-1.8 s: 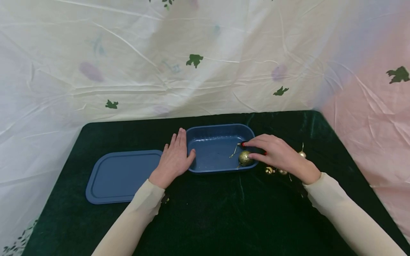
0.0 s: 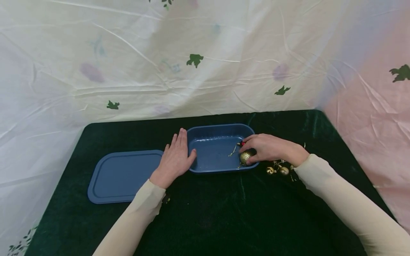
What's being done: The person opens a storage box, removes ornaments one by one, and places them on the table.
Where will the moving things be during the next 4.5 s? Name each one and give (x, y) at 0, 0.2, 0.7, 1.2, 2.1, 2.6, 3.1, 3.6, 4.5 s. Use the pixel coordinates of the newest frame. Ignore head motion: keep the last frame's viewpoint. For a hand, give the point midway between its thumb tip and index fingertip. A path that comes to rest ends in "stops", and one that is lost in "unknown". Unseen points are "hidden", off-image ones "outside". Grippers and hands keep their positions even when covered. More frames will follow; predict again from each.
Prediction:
large glittery gold ball ornament: (246, 157) (245, 155) (251, 150) (264, 149) (305, 157) (317, 162) (315, 166) stops
right hand: (244, 158) (244, 156) (250, 149) (265, 148) (305, 156) (319, 162) (318, 163) (315, 165) (318, 161)

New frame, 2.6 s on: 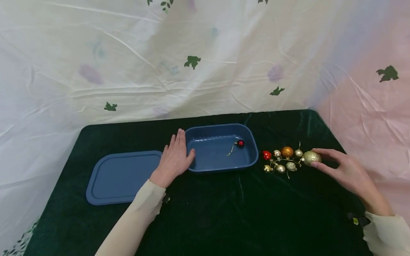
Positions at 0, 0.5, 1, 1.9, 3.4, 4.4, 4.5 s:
small shiny red ball ornament: (241, 144) (241, 144) (241, 144) (241, 144) (241, 144) (232, 148) (229, 148)
right hand: (313, 158) (313, 160) (310, 162) (313, 158) (243, 146) (222, 143) (220, 145)

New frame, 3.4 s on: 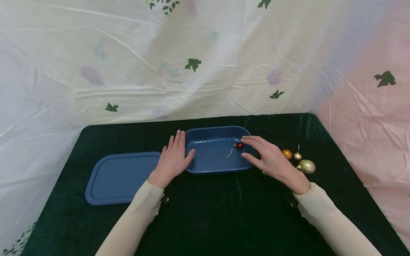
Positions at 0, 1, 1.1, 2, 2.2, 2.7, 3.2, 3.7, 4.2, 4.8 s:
small shiny red ball ornament: (240, 146) (231, 150) (228, 151) (225, 145) (225, 145) (224, 146) (227, 144) (235, 146) (245, 146) (255, 150)
right hand: (242, 148) (221, 145) (220, 147) (222, 145) (223, 146) (222, 147) (227, 145) (235, 147) (245, 147) (256, 152)

